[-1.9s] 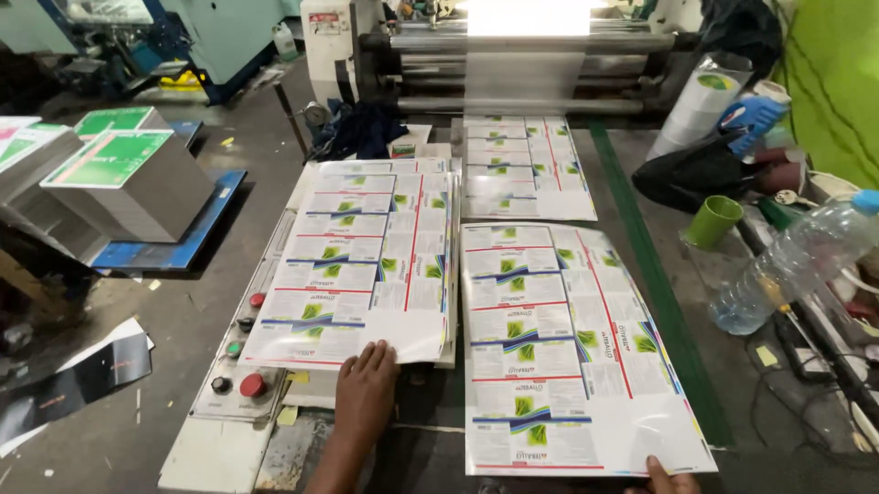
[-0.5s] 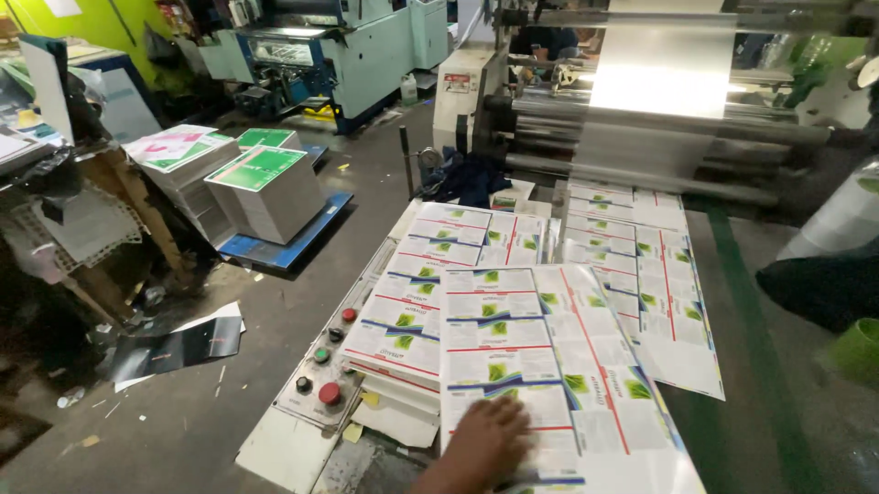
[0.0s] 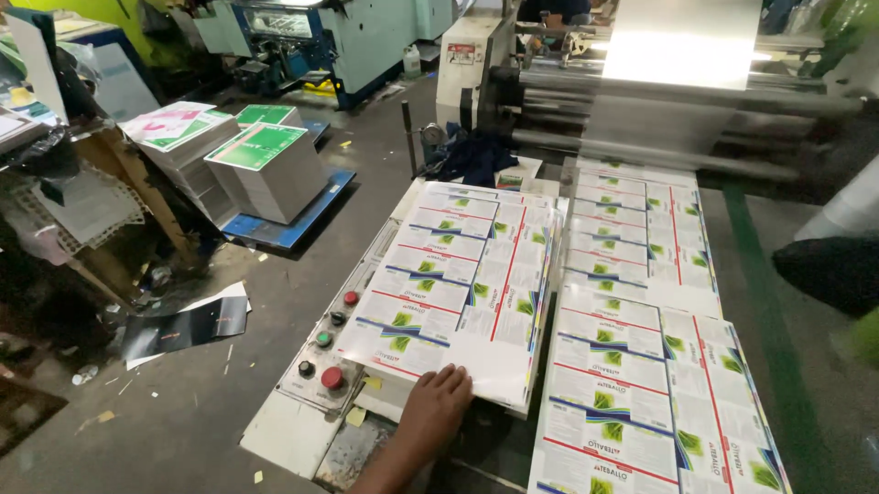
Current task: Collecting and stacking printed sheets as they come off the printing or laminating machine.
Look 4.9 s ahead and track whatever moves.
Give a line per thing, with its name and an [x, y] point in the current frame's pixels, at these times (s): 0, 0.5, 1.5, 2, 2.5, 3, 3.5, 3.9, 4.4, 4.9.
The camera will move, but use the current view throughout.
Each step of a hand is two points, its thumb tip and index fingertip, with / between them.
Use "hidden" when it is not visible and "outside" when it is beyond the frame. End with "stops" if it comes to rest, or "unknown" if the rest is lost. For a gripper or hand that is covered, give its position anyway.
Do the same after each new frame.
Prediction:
printed label sheet: [603, 388] [659, 397] [686, 216] [686, 216] [686, 216] [686, 216] [686, 216] [686, 216] [686, 216] hidden
printed label sheet: [448, 281] [457, 308] [539, 375] [572, 376] [618, 377] [674, 378] [702, 324] stops
printed label sheet: hidden hidden [449, 243] [456, 276] [465, 287] [472, 313] [520, 375] [565, 407] [654, 444] [651, 430]
printed label sheet: hidden hidden hidden hidden hidden hidden [474, 252] [474, 252] [480, 281] [495, 307]
left hand: [462, 404]/[465, 378] [463, 426]/[462, 407] outside/[557, 467] [468, 422]/[457, 363] [450, 397]/[455, 376] [465, 432]/[469, 409] outside [493, 419]/[494, 397] [448, 394]/[450, 368] [460, 418]/[461, 396]

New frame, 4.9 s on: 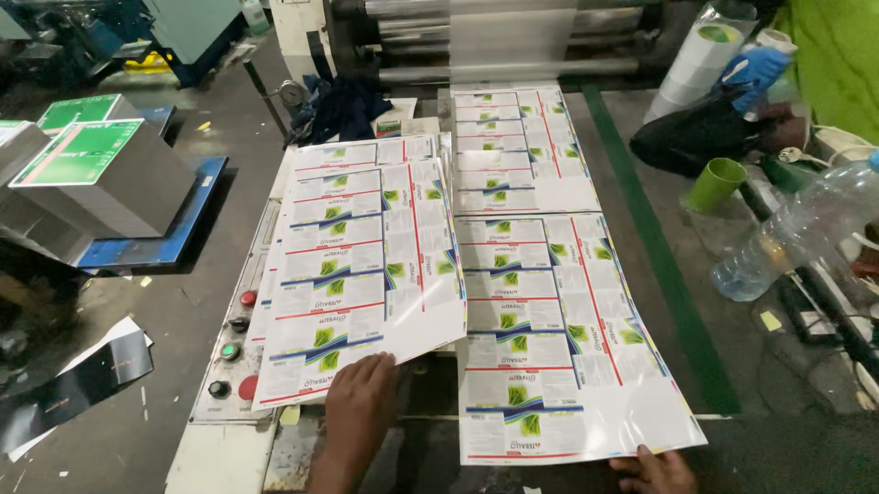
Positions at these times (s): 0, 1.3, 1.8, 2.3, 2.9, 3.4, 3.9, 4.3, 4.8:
printed label sheet: [560, 329] [513, 142] [513, 142] [513, 142] [513, 142] [513, 142] [513, 142] hidden hidden
printed label sheet: [365, 274] [508, 343] [533, 341] [564, 338] [530, 130] stops
printed label sheet: hidden [351, 232] [362, 249] [369, 281] [390, 318] [456, 343] [531, 350] [575, 354] [567, 320]
printed label sheet: hidden hidden hidden hidden hidden [346, 236] [346, 236] [365, 247] [376, 272]
left hand: [395, 377]/[389, 357] [407, 348]/[394, 323] [379, 357]/[375, 336] [399, 383]/[393, 363] [452, 421]/[447, 404] [482, 421]/[478, 393] [400, 367]/[378, 324] [373, 356]/[372, 340] [402, 381]/[397, 362]
right hand: [639, 448]/[637, 436] [614, 437]/[608, 419] unknown

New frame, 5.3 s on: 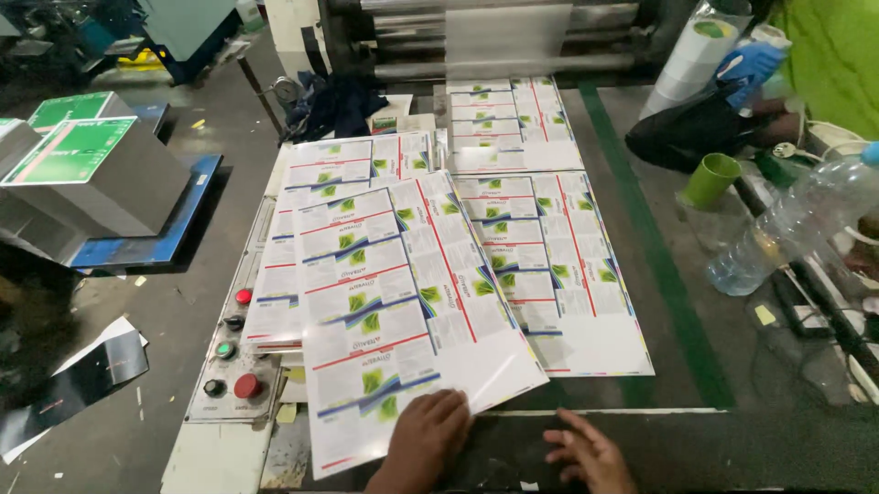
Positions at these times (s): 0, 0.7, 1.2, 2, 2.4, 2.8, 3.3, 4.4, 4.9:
printed label sheet: [405, 316] hidden hidden [552, 300] [509, 118] stops
printed label sheet: hidden [343, 232] [353, 249] [359, 269] [375, 295] [425, 330] [514, 340] [553, 299] [525, 160]
printed label sheet: hidden hidden hidden hidden hidden [346, 222] [346, 222] [361, 265] [379, 322]
left hand: [469, 422]/[466, 411] [400, 350]/[382, 321] [374, 362]/[367, 334] [387, 382]/[380, 356] [411, 404]/[409, 379] [497, 449]/[488, 416] [400, 365]/[375, 325] [377, 371]/[379, 349] [441, 414]/[442, 394]

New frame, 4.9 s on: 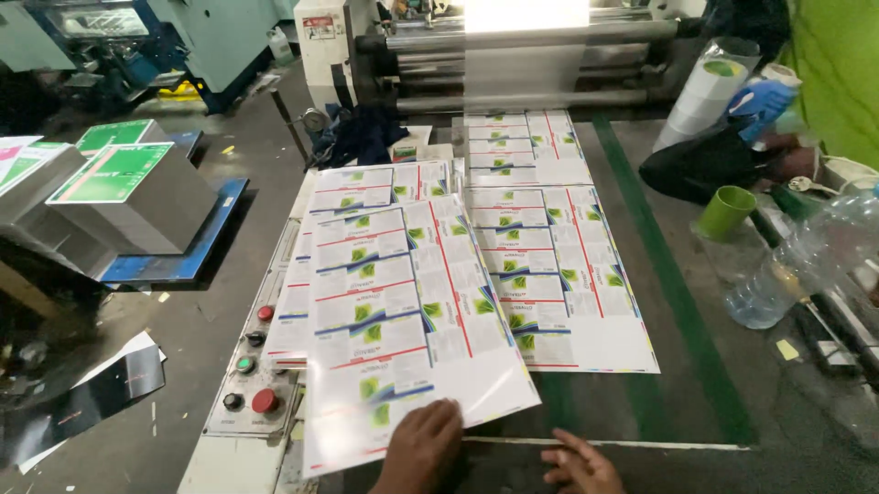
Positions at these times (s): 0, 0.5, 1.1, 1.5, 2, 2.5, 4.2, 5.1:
printed label sheet: [405, 327] [440, 345] [500, 353] [569, 350] [589, 317] [550, 253] [513, 126] [513, 126]
printed label sheet: hidden [353, 249] [353, 249] [381, 264] [381, 275] [366, 269] [542, 286] [540, 168]
printed label sheet: hidden hidden hidden hidden hidden hidden [373, 262] [389, 286]
left hand: [453, 434]/[455, 414] [464, 421]/[458, 395] [408, 368]/[391, 338] [382, 371]/[382, 350] [374, 378]/[374, 361] [388, 395]/[385, 368] [408, 361]/[404, 342] [437, 385]/[436, 368]
right hand: [563, 450]/[560, 434] [582, 441]/[577, 423] [608, 447]/[603, 431] [667, 469]/[664, 454] [668, 421]/[662, 417] [613, 327]/[607, 329] [647, 448]/[646, 436] [579, 384]/[579, 375]

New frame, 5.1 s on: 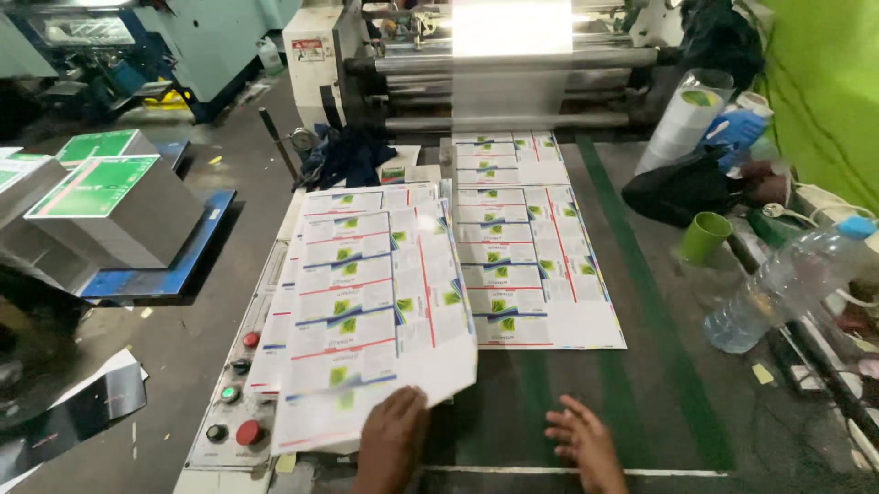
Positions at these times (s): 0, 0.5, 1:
printed label sheet: [376, 318] [465, 367] [563, 377]
printed label sheet: hidden [334, 276] [358, 299]
left hand: [425, 419]/[424, 402] [470, 455]/[468, 428] [394, 421]/[384, 389]
right hand: [567, 412]/[566, 402] [560, 475]/[557, 461] outside/[652, 484]

